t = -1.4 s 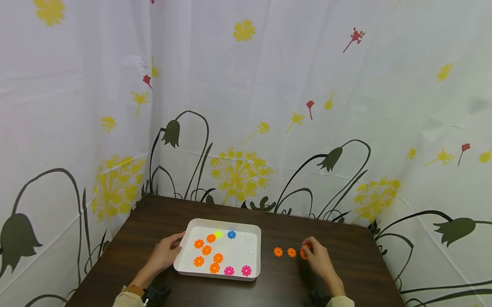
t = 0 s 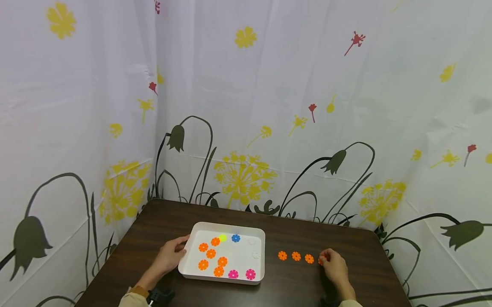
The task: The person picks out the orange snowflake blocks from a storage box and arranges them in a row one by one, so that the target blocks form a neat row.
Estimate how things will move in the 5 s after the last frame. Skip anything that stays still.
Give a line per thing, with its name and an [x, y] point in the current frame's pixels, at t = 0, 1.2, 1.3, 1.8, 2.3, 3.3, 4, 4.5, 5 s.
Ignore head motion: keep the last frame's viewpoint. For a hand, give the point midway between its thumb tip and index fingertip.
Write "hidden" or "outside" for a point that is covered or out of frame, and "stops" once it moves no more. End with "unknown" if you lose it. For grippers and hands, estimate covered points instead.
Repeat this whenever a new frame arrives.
right hand: [310, 255] [295, 233] [290, 232] [267, 232] [253, 232] [223, 241] [214, 256] [215, 256] [215, 262]

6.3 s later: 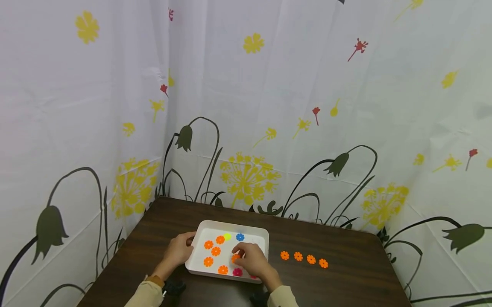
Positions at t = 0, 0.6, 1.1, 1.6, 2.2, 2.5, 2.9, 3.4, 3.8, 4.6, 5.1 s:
orange snowflake block: [236, 258] [276, 244] [296, 248] [314, 250] [331, 258] [335, 263] stops
right hand: [225, 256] [264, 242] [285, 244] [302, 248] [319, 255] [323, 259] [325, 260] [325, 260] [326, 259] [305, 242] [276, 237]

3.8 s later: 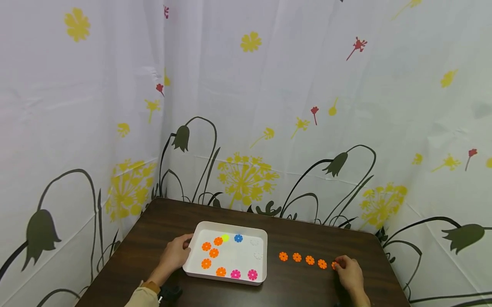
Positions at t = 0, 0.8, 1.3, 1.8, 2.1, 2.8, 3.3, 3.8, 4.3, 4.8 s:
orange snowflake block: [221, 272] [221, 272] [221, 272] [221, 272] [221, 272] [221, 272] [221, 272] [221, 272] [220, 271] [224, 263]
right hand: [325, 260] [304, 243] [275, 238] [252, 236] [243, 235] [227, 243] [210, 267] [210, 268] [212, 269] [212, 262]

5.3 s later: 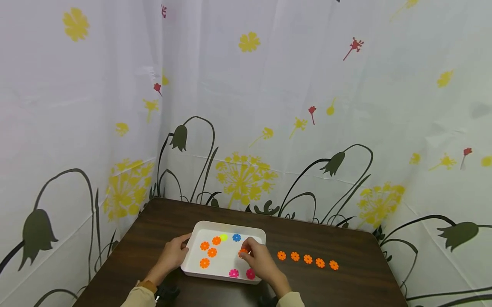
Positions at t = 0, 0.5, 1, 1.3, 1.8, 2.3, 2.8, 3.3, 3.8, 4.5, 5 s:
orange snowflake block: [243, 252] [268, 249] [280, 255] [282, 260] [282, 268] stops
right hand: [232, 250] [255, 245] [268, 252] [269, 258] [270, 264] [270, 264] [270, 261] [261, 247] [242, 238] [221, 243] [212, 244]

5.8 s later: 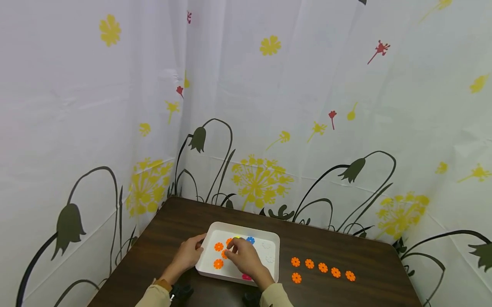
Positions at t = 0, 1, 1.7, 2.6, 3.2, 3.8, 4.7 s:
orange snowflake block: [225, 253] [226, 255] [228, 258] [290, 258] [308, 270] [314, 275] [310, 280]
right hand: [218, 249] [218, 256] [219, 257] [277, 253] [295, 263] [303, 268] [299, 275]

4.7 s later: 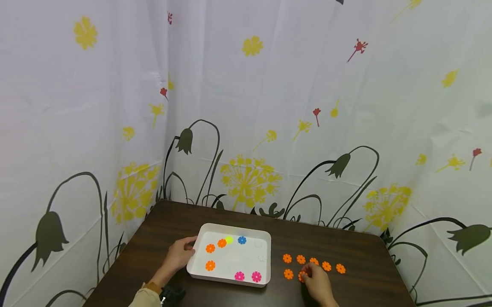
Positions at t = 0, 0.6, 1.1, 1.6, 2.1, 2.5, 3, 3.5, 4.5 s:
right hand: [291, 272] [292, 270] [286, 258] [262, 253] [242, 245] [230, 244] [220, 249] [206, 257] [198, 266]

